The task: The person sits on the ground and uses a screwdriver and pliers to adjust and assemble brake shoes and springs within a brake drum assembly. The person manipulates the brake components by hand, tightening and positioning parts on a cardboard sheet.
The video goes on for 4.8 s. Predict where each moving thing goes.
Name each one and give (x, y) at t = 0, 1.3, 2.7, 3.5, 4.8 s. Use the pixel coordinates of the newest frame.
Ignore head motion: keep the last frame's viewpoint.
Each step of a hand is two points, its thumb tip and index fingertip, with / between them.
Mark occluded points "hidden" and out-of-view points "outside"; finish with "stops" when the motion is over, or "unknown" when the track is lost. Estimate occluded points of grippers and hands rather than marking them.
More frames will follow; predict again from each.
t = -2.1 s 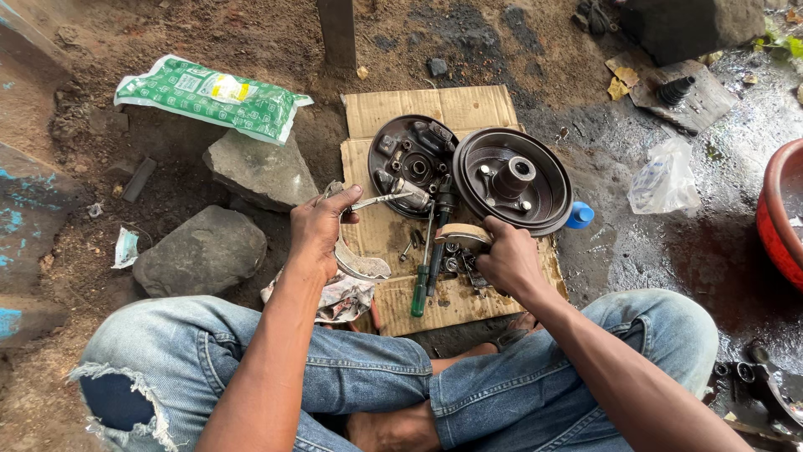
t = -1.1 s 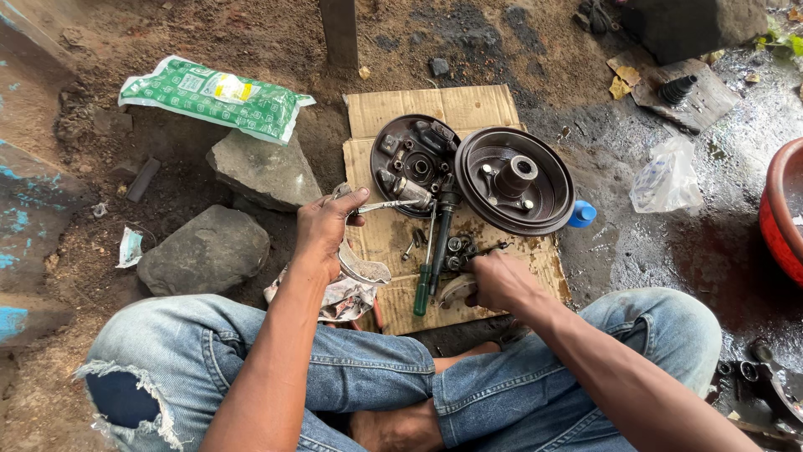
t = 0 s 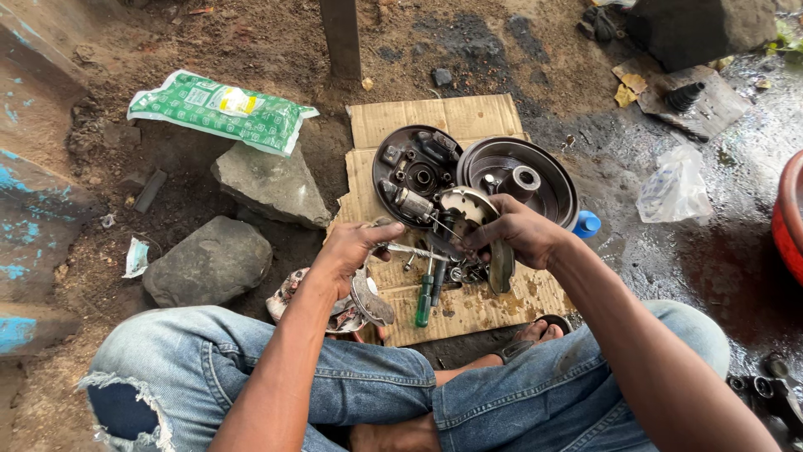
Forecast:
brake shoe with metal strut: (364, 291) (370, 304) (362, 282) (359, 270) (373, 258)
curved brake shoe: (487, 223) (470, 245) (476, 242) (469, 219) (470, 189)
left hand: (402, 231)/(393, 244) (396, 216)/(395, 240) (381, 206)/(385, 231) (375, 197)/(384, 219) (390, 215)/(388, 205)
right hand: (470, 245)/(457, 224) (454, 268)/(444, 250) (450, 233)/(451, 233) (453, 246)/(451, 219) (446, 211)/(466, 183)

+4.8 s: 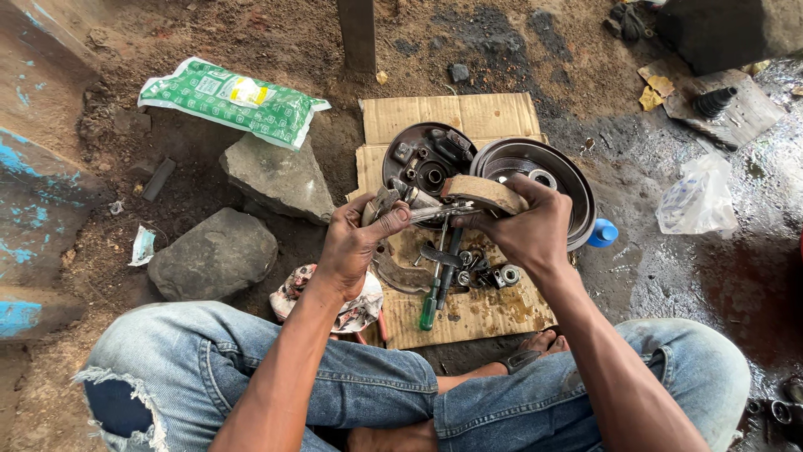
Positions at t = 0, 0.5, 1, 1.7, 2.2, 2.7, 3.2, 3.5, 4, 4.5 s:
brake shoe with metal strut: (384, 261) (380, 267) (385, 281) (392, 288) (395, 295) (406, 297) (397, 310) (403, 320) (404, 320) (407, 312)
curved brake shoe: (487, 195) (487, 207) (485, 210) (475, 216) (474, 212) (485, 202) (481, 214) (485, 213) (472, 219) (481, 211)
left hand: (404, 219)/(402, 207) (402, 236)/(406, 224) (405, 224)/(403, 229) (427, 265)/(420, 253) (428, 253)/(415, 254) (435, 249)/(421, 253) (429, 260)/(416, 262) (434, 261)/(429, 263) (445, 290)/(435, 273) (434, 266)/(423, 255)
right hand: (461, 217)/(483, 189) (463, 238)/(479, 206) (464, 245)/(483, 208) (459, 248)/(467, 229) (461, 248)/(469, 219) (465, 238)/(487, 198) (477, 257)/(491, 193) (493, 244)/(486, 203) (481, 246)/(469, 219) (475, 240)/(482, 209)

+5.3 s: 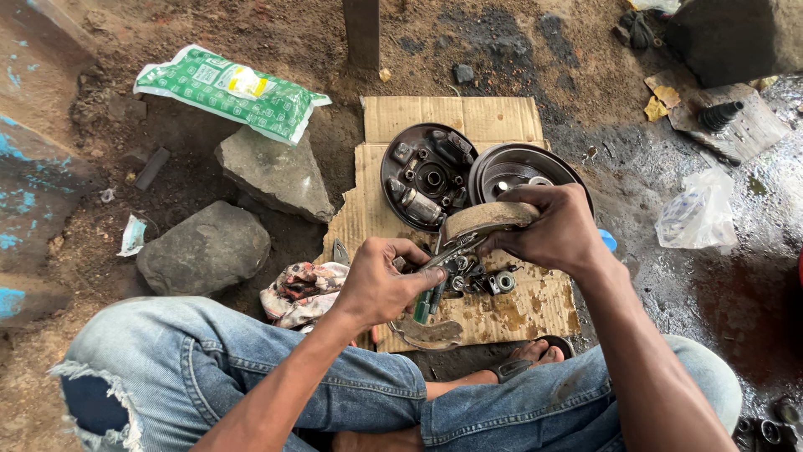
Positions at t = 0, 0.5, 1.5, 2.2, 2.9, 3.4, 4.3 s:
brake shoe with metal strut: (414, 333) (419, 331) (411, 343) (384, 326) (377, 287) (367, 280) (314, 267)
curved brake shoe: (493, 217) (484, 215) (477, 225) (474, 229) (478, 212) (471, 226) (418, 203)
left hand: (439, 278)/(431, 274) (443, 275)/(432, 275) (444, 275)/(442, 283) (427, 255)/(424, 259) (379, 211)/(396, 234) (396, 237)/(385, 235) (339, 210)/(324, 215)
right hand: (488, 240)/(497, 196) (473, 241)/(479, 213) (469, 250)/(475, 221) (451, 230)/(451, 222) (489, 210)/(469, 223) (472, 219)/(460, 225) (427, 279)/(430, 272)

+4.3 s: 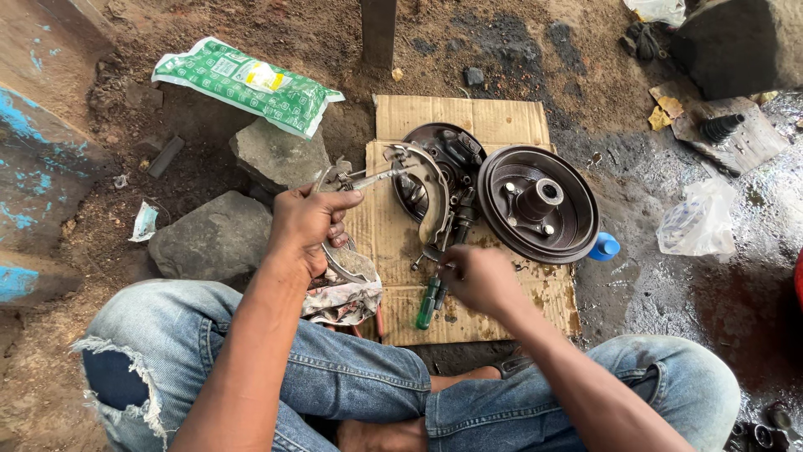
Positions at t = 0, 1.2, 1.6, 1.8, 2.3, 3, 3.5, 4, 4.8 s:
brake shoe with metal strut: (331, 249) (376, 280) (375, 280) (377, 282) (378, 281) (365, 320) (355, 365) (345, 367) (344, 367)
curved brake shoe: (434, 191) (483, 224) (494, 242) (492, 235) (494, 241) (465, 274) (463, 295) (452, 301) (452, 294)
small metal spring: (437, 262) (483, 216) (506, 209) (497, 217) (496, 213) (451, 236) (416, 271) (429, 271) hidden
left hand: (357, 194)/(342, 199) (403, 233)/(396, 234) (406, 233)/(399, 235) (406, 232)/(402, 233) (405, 229)/(403, 231) (418, 264)/(392, 219) (398, 280)/(396, 283) (412, 301)/(405, 263) (412, 299)/(406, 272)
right hand: (437, 269)/(439, 262) (461, 220)/(455, 211) (473, 209)/(473, 206) (467, 223)/(467, 216) (473, 212)/(471, 208) (432, 242)/(429, 244) (423, 270)/(421, 274) (415, 280)/(415, 280) (434, 272)/(428, 239)

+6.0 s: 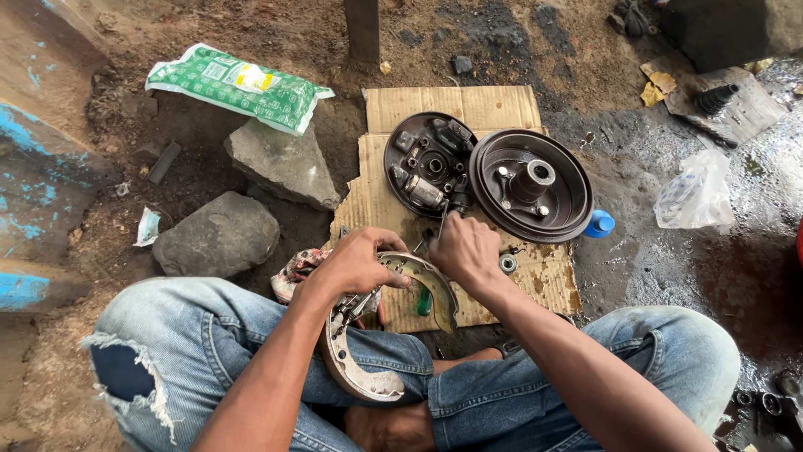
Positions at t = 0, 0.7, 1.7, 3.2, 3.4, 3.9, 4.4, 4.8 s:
curved brake shoe: (429, 276) (430, 276) (420, 292) (414, 281) stops
green-handled screwdriver: (432, 267) (444, 226) (487, 287) (489, 300) (490, 300) (490, 293) (490, 293) (440, 278)
left hand: (405, 287)/(404, 254) (403, 286)/(401, 251) (398, 285)/(395, 259) (394, 288)/(389, 267) stops
right hand: (441, 237)/(453, 244) (439, 213)/(435, 230) (416, 275)/(430, 276) (417, 279)/(424, 280) (415, 277)/(426, 279) (417, 281)/(425, 283) (411, 277)/(425, 279) (411, 279)/(419, 281)

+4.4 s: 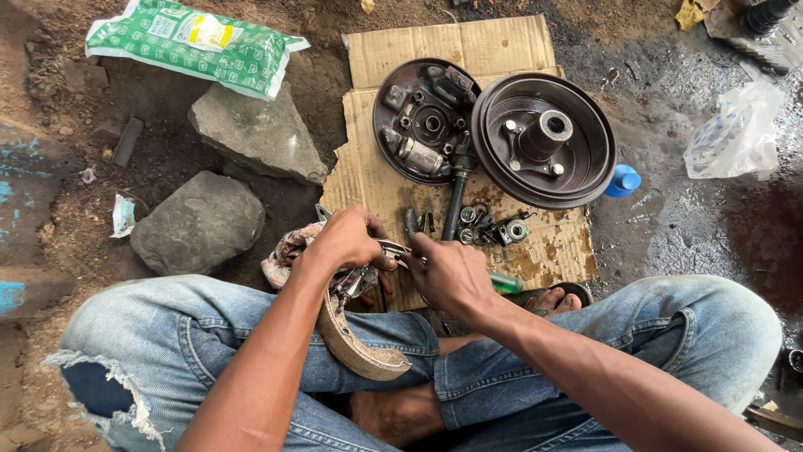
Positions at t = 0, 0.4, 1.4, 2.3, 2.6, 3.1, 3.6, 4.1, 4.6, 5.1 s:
curved brake shoe: (405, 257) (404, 258) (403, 255) (415, 269) stops
green-handled screwdriver: (483, 277) (431, 261) (423, 260) (446, 273) (437, 268) (439, 271) (435, 266) (482, 256) (476, 260) (474, 262)
left hand: (387, 268)/(382, 244) (386, 270)/(383, 244) (373, 252)/(380, 236) (377, 247)/(371, 231) (370, 236)/(367, 230) (374, 248)/(366, 231) (383, 251)/(370, 240) (383, 252)/(371, 230) stops
right hand: (405, 255)/(420, 256) (405, 257)/(415, 257) (401, 255)/(414, 251) (444, 279)/(437, 267) (435, 274)/(424, 263) (423, 271)/(422, 266) (413, 265)/(417, 247) (445, 260)/(453, 255) (429, 261)/(451, 262) (434, 262)/(443, 257)

